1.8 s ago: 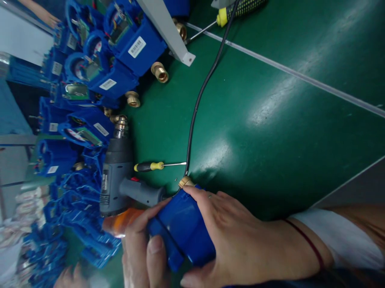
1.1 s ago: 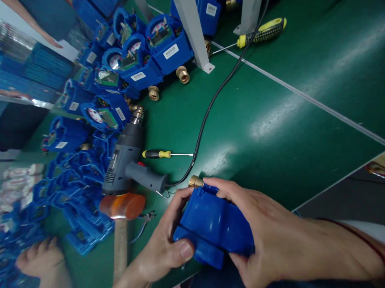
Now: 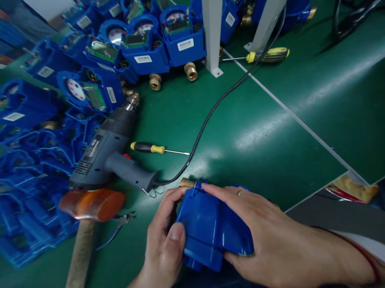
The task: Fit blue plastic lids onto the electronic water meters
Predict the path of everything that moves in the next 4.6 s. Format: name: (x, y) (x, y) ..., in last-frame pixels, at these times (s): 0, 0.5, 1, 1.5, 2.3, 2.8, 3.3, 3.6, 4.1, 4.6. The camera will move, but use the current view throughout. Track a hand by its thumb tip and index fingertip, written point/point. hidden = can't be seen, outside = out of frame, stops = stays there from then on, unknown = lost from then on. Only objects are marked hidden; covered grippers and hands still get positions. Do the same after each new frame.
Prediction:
blue water meter with yellow tag: (211, 226) (212, 227) (218, 226) (225, 204) (225, 212) (223, 206) (215, 218) (213, 216) (213, 196) (223, 186)
left hand: (177, 219)/(188, 193) (185, 239)/(188, 199) (241, 287)/(204, 200) (245, 268)/(215, 196) (251, 286)/(217, 197) (217, 259)/(216, 201) (171, 229)/(181, 193) (166, 249)/(197, 191) (201, 145)/(211, 157) (160, 161)/(179, 155)
right hand: (223, 248)/(205, 185) (208, 266)/(208, 194) (209, 260)/(209, 209) (223, 211)/(211, 214) (213, 261)/(211, 205) (216, 242)/(214, 213) (216, 250)/(210, 197) (217, 248)/(209, 198) (201, 227)/(212, 179) (243, 158)/(220, 164)

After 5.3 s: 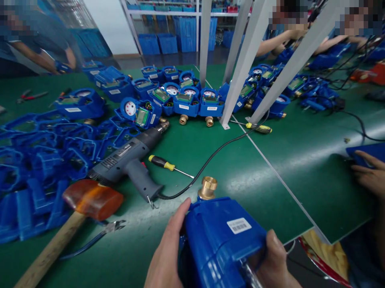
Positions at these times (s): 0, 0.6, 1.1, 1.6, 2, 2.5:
blue water meter with yellow tag: (223, 240) (215, 263) (200, 254) (193, 232) (191, 232) (202, 218)
right hand: (264, 229)/(228, 210) (262, 274)/(234, 219) (237, 227)/(219, 205) (218, 188)/(203, 187) (220, 191)/(208, 192) (228, 198)/(233, 182)

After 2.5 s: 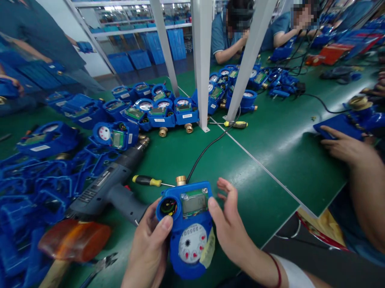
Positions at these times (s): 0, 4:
blue water meter with exposed display: (162, 114) (159, 152)
left hand: (172, 210)/(168, 195) (146, 163)/(154, 163)
right hand: (210, 202)/(214, 183) (186, 139)/(185, 137)

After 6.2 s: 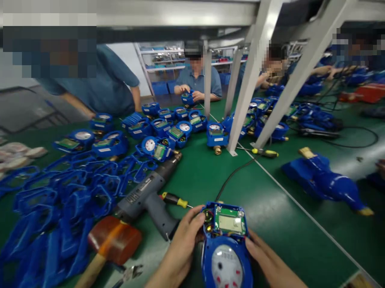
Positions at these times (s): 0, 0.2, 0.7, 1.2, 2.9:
blue water meter with exposed display: (226, 246) (225, 251) (220, 250) (217, 249) (214, 265)
left hand: (204, 211)/(207, 207) (199, 218)/(203, 213) (197, 227)/(197, 216) (195, 232)/(192, 220) (198, 237)/(188, 227)
right hand: (248, 238)/(230, 230) (242, 236)/(228, 225) (237, 236)/(227, 224) (229, 251)/(225, 224) (237, 238)/(231, 243)

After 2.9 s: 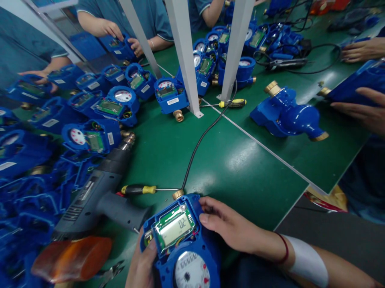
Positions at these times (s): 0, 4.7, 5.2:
blue water meter with exposed display: (180, 246) (197, 202) (196, 200)
right hand: (198, 215)/(197, 217) (219, 225)/(205, 162) (219, 224)/(205, 162)

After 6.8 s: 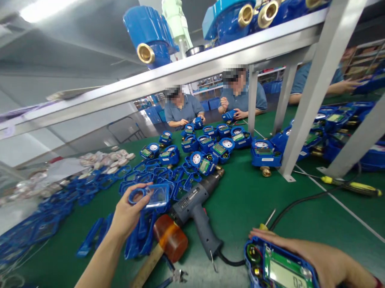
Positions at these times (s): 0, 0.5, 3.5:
blue water meter with exposed display: (280, 270) (281, 282) (281, 282)
blue plastic lid with window: (149, 196) (228, 238) (277, 209)
left hand: (149, 192)/(145, 184) (225, 235)/(220, 221) (242, 181)/(263, 203)
right hand: outside/(257, 237) outside/(291, 237) (323, 201)/(335, 227)

